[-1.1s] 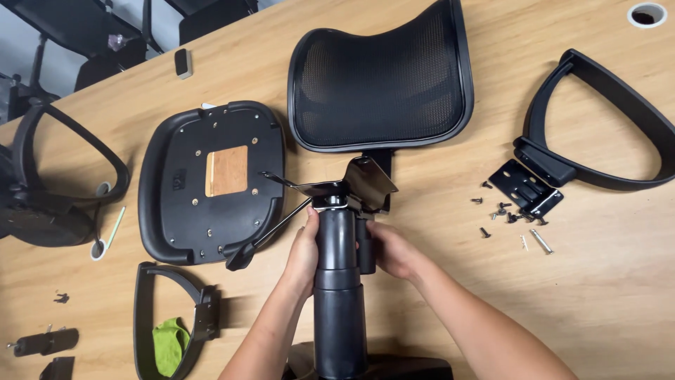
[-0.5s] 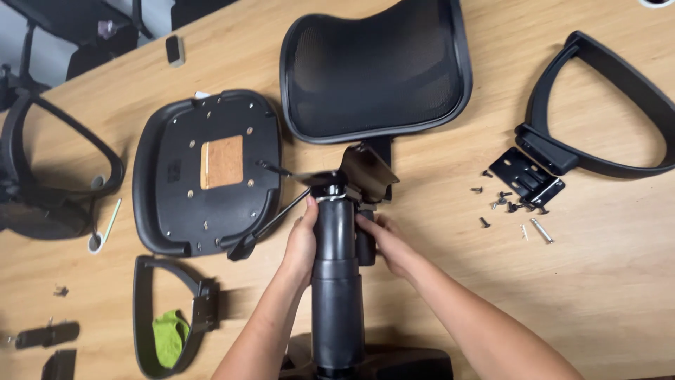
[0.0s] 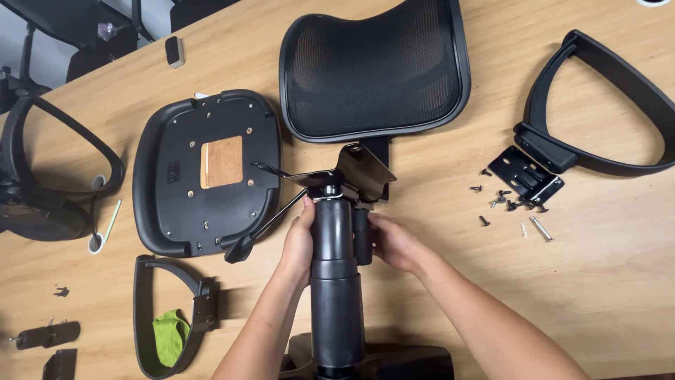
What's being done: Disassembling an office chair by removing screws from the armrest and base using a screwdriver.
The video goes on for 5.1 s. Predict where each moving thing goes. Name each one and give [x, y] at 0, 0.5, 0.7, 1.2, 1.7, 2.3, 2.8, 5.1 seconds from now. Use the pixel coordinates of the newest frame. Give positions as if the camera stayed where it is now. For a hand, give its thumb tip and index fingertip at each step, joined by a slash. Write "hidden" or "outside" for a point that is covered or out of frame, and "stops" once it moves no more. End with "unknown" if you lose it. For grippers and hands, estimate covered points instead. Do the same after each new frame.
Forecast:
black office chair frame with gas cylinder, tilt mechanism and mesh backrest: [333, 224] [332, 225] [332, 226] [331, 226] [330, 226] [328, 225] [328, 225] [304, 220]
left hand: [304, 195]/[339, 214] [306, 198]/[337, 215] [305, 198]/[336, 214] [303, 199]/[337, 216] [302, 199]/[337, 218] [324, 204]/[339, 228] [322, 204]/[340, 223] unknown
right hand: [366, 214]/[361, 217] [362, 218]/[353, 219] [361, 217]/[360, 217] [350, 217]/[348, 220] [351, 221]/[344, 228] [346, 228]/[352, 229] [367, 221]/[348, 224] [347, 244]/[360, 238]

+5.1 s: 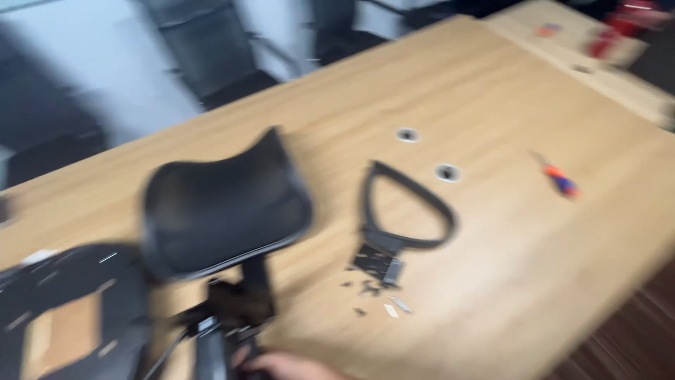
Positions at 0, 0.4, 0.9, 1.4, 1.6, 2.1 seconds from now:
black office chair frame with gas cylinder, tilt mechanism and mesh backrest: [213, 348] [268, 347] [270, 342] [260, 337] [261, 335] [265, 333]
right hand: [262, 364]/[275, 353] [288, 369]/[285, 356] [289, 362]/[286, 356] [279, 369]/[277, 358] [282, 369]/[280, 358] [281, 363]/[283, 353]

